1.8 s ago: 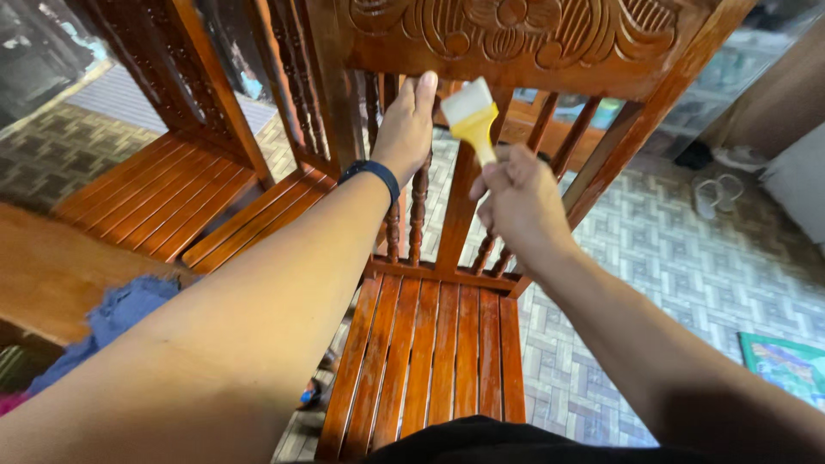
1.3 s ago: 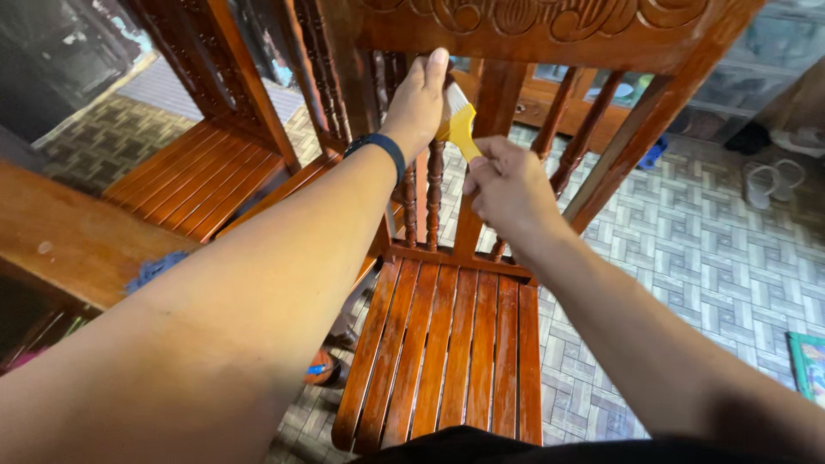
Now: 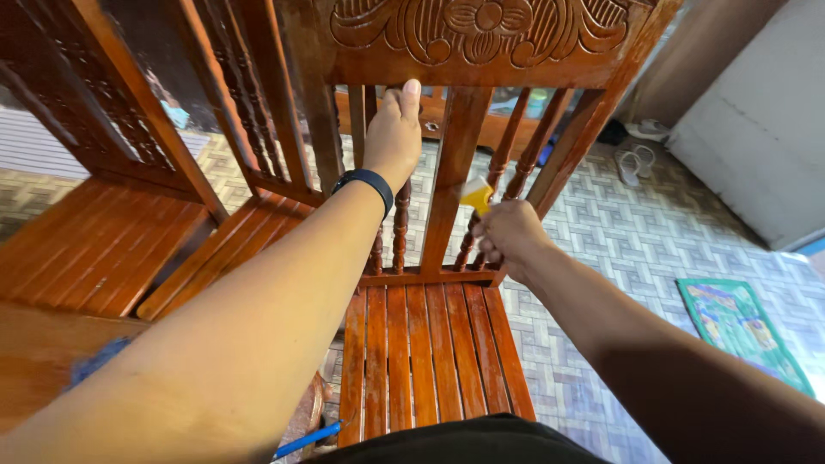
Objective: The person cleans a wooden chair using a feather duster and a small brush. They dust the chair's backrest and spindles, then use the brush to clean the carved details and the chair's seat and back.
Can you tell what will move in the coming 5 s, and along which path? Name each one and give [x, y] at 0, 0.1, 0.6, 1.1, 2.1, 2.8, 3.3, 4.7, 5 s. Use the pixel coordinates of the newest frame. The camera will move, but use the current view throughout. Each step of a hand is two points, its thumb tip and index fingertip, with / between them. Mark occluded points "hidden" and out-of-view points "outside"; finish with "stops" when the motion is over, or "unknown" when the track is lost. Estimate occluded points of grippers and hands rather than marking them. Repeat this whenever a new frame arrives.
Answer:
small yellow paintbrush: [480, 198] [507, 180] [517, 185] [582, 256] [749, 289] [757, 309] [758, 316] [733, 374] [765, 362]
carved wooden chair: [436, 242] [436, 242] [436, 242] [470, 236] [596, 210] [569, 215] [584, 246] [592, 290] [614, 289]
left hand: [413, 81]/[413, 106] [410, 79]/[411, 107] [444, 91]/[440, 108] [497, 46]/[475, 41] [736, 119]/[697, 129] [766, 225]/[758, 200] [812, 261]/[803, 234] outside outside
right hand: [491, 215]/[483, 216] [510, 211]/[499, 199] [531, 209]/[521, 209] [596, 278]/[583, 277] [763, 316]/[745, 302] [772, 334]/[755, 322] [770, 338]/[751, 328] [738, 384]/[718, 369] [774, 354]/[754, 361]

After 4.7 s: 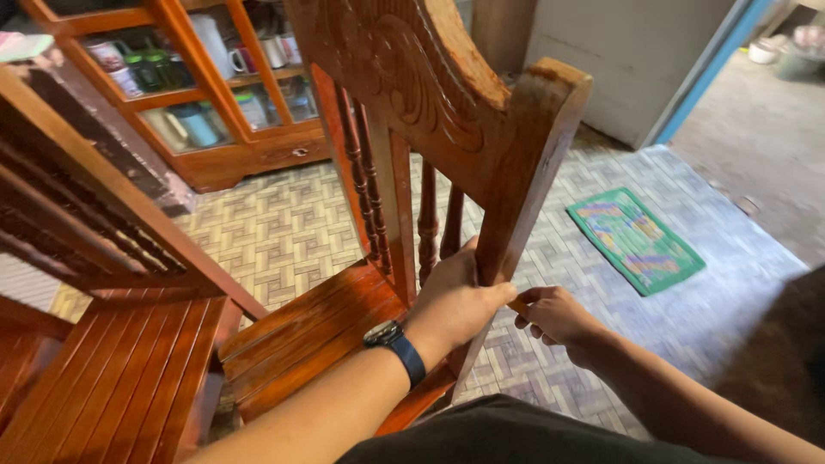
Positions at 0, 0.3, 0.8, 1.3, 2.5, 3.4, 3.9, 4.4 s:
small yellow paintbrush: [518, 305] [518, 289] [516, 251] [533, 261] hidden [440, 292] [423, 309] [322, 282]
carved wooden chair: [404, 271] [447, 263] [633, 293] [779, 311] [468, 294] [410, 342] [419, 389] [303, 383]
left hand: [512, 287]/[502, 261] [534, 306]/[494, 263] [518, 242]/[495, 239] [570, 251]/[522, 251] [464, 87]/[447, 76] [388, 348]/[370, 311] [339, 351]/[316, 316] [325, 347]/[310, 316]
right hand: [520, 314]/[510, 305] [518, 281]/[512, 291] [545, 252]/[542, 267] [560, 257]/[556, 267] [505, 287]/[489, 283] [456, 316]/[447, 330] [451, 333]/[437, 327] [356, 295]/[354, 285]

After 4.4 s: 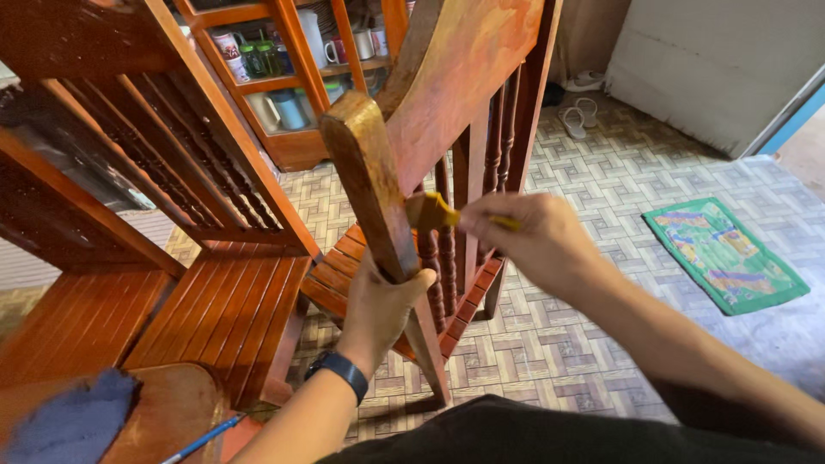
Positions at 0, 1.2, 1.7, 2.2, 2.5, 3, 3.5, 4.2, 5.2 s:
small yellow paintbrush: [438, 214] [464, 225] [479, 194] [481, 236] [488, 198] [558, 143] [546, 144] [531, 95] [497, 103]
carved wooden chair: [445, 264] [484, 264] [524, 259] stops
left hand: [431, 274]/[418, 249] [446, 284]/[429, 270] [446, 284]/[424, 273] [445, 289]/[425, 285] [506, 312]/[471, 330] [522, 214]/[482, 189] [512, 222]/[477, 175] [492, 222]/[464, 188] [497, 213]/[481, 182]
right hand: [469, 225]/[462, 221] [498, 226]/[499, 230] [524, 208]/[500, 187] [524, 235]/[499, 223] [537, 222]/[518, 201] [586, 172]/[571, 155] [573, 175]/[557, 139] [560, 111]/[536, 113] [559, 119]/[527, 100]

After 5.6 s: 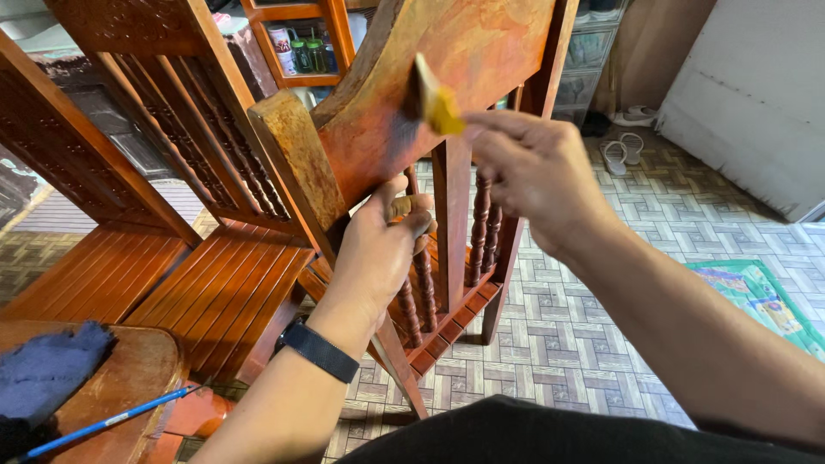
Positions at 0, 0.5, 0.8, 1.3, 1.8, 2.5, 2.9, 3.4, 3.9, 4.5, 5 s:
small yellow paintbrush: [441, 110] [515, 99] [513, 83] [551, 46] [553, 44] [544, 69] [507, 149] [504, 155] [457, 236] [416, 257] [407, 297]
left hand: [425, 212]/[421, 189] [427, 217]/[412, 177] [431, 218]/[412, 177] [434, 222]/[409, 174] [437, 226]/[405, 177] [441, 233]/[403, 180] [442, 234]/[404, 173] [444, 234]/[408, 181] [423, 252]/[400, 199] [370, 265]/[386, 280] [365, 277]/[377, 295]
right hand: [476, 132]/[464, 120] [526, 117]/[517, 104] [525, 104]/[517, 93] [566, 80]/[559, 50] [573, 68]/[557, 46] [558, 103]/[546, 82] [523, 170]/[512, 153] [520, 179]/[510, 157] [476, 236]/[461, 237] [438, 264]/[426, 270] [439, 306]/[417, 308]

